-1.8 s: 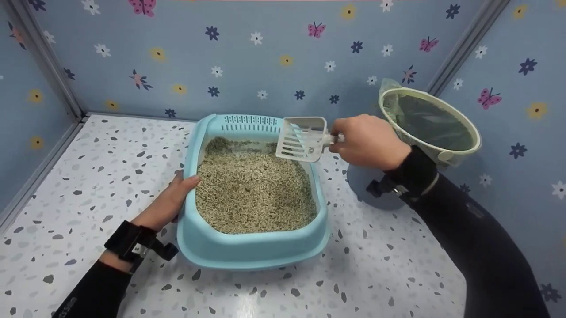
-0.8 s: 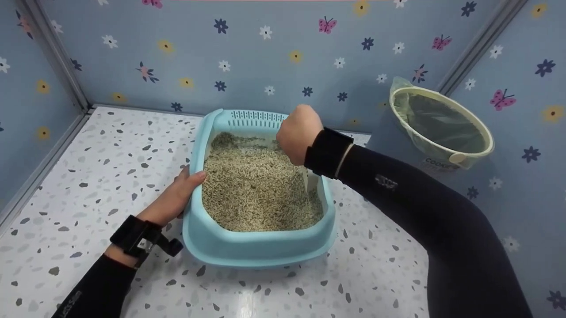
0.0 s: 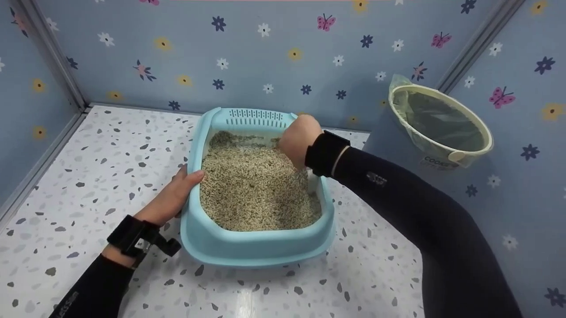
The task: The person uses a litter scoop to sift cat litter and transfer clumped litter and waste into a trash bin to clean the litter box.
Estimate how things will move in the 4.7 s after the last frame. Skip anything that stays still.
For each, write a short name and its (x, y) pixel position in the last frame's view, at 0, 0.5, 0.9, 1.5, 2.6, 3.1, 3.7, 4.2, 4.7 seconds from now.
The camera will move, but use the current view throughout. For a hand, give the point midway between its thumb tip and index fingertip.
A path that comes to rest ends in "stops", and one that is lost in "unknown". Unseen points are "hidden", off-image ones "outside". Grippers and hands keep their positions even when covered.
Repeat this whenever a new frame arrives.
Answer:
white slotted litter scoop: (311, 181) (302, 178) (297, 178) (284, 179) (251, 182) (248, 185) (244, 187) (243, 186) (239, 188)
right hand: (292, 146) (296, 152) (298, 152) (290, 157) (260, 172) (255, 175) (249, 181) stops

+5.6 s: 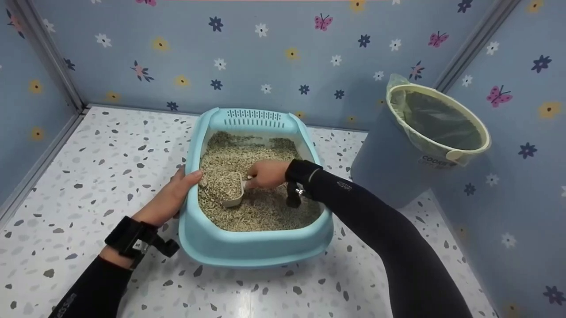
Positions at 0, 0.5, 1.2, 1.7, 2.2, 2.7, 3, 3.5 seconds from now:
white slotted litter scoop: (230, 189) (226, 189) (224, 183) (224, 181) (223, 184) (224, 180) (224, 179) (224, 173)

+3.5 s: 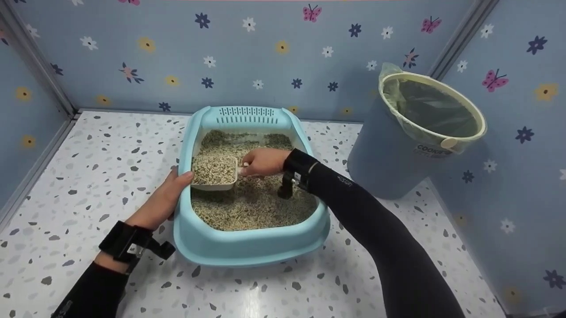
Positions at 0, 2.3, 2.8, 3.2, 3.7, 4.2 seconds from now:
white slotted litter scoop: (218, 172) (273, 155) (264, 156) (269, 155) (263, 150) hidden
right hand: (241, 170) (291, 156) stops

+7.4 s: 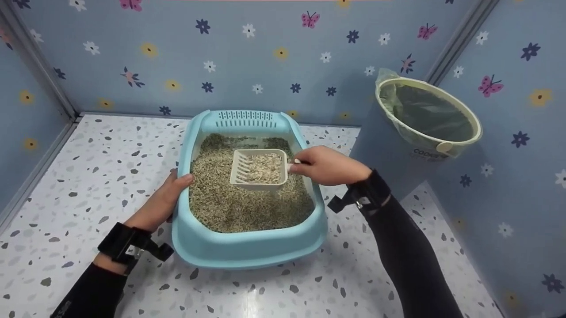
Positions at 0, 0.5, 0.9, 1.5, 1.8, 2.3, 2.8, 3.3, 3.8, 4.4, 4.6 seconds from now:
white slotted litter scoop: hidden hidden (268, 174) (279, 169) (270, 168) (274, 164) (292, 146) (324, 121) (383, 88) (422, 84) (419, 92)

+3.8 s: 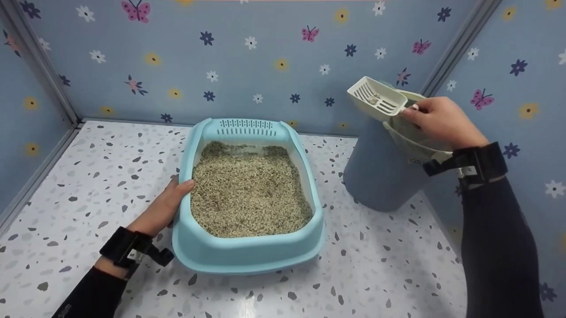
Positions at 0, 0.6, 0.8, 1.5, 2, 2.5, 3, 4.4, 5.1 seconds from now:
white slotted litter scoop: (380, 99) (417, 96) (415, 103) (407, 111) (414, 103) (378, 89) (296, 124) (249, 191) (253, 192)
right hand: (397, 115) (426, 117) (429, 123) (435, 122) (438, 124) (402, 110) (315, 136) (270, 186) (290, 141)

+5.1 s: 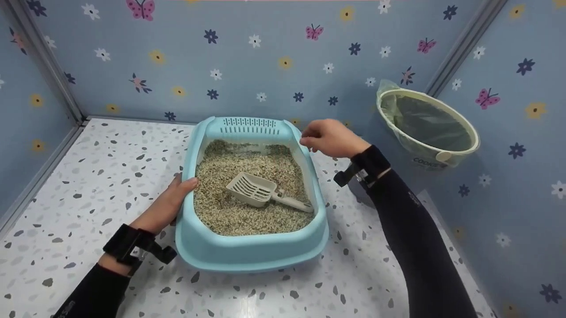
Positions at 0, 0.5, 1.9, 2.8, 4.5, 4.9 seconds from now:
light blue litter box: (252, 193) (252, 194) (242, 193) (240, 194) (239, 189) (240, 188)
left hand: (188, 169) (183, 177) (177, 174) (160, 178) (157, 192) (155, 190)
right hand: (294, 140) (304, 155) (310, 181) (317, 172) unknown

